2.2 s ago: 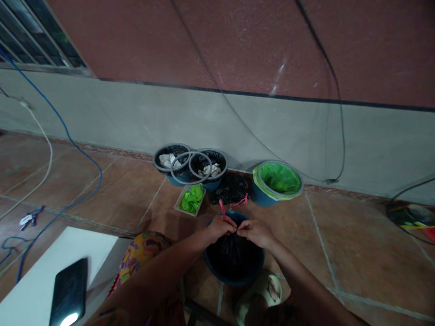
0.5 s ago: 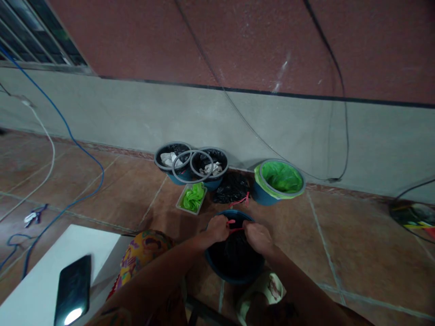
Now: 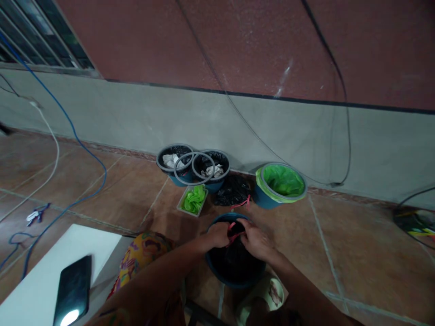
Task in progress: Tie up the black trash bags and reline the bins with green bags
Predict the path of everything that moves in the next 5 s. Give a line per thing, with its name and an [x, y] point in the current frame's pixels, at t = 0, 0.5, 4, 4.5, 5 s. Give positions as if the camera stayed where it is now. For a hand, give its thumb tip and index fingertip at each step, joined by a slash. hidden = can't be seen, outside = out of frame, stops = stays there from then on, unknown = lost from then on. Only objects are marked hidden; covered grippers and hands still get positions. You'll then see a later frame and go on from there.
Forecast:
black trash bag with red drawstring: [236, 254] [235, 257] [231, 195] stops
left hand: [233, 242]/[230, 234] [225, 259]/[228, 234] [220, 213]/[221, 213] [212, 208]/[213, 208] [200, 208]/[200, 200]
right hand: [242, 237]/[237, 221] [243, 242]/[236, 240] [200, 202]/[200, 198] [190, 203]/[192, 201] [203, 197]/[204, 195]

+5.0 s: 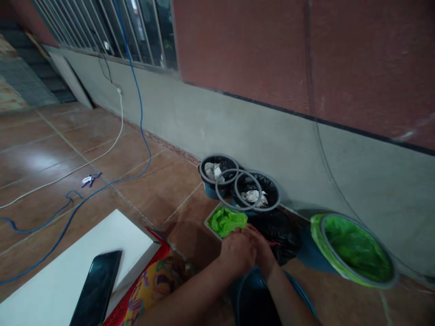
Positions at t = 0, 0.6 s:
left hand: [249, 248]/[246, 233] [239, 231]/[236, 218]

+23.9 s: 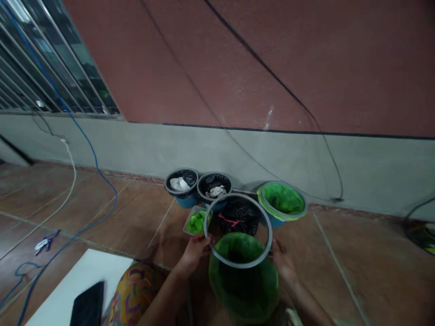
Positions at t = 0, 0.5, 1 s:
gray plastic bin ring: [238, 230] [246, 277] [243, 275]
left hand: [213, 242]/[212, 242] [216, 275]/[215, 279] [214, 276]/[215, 281]

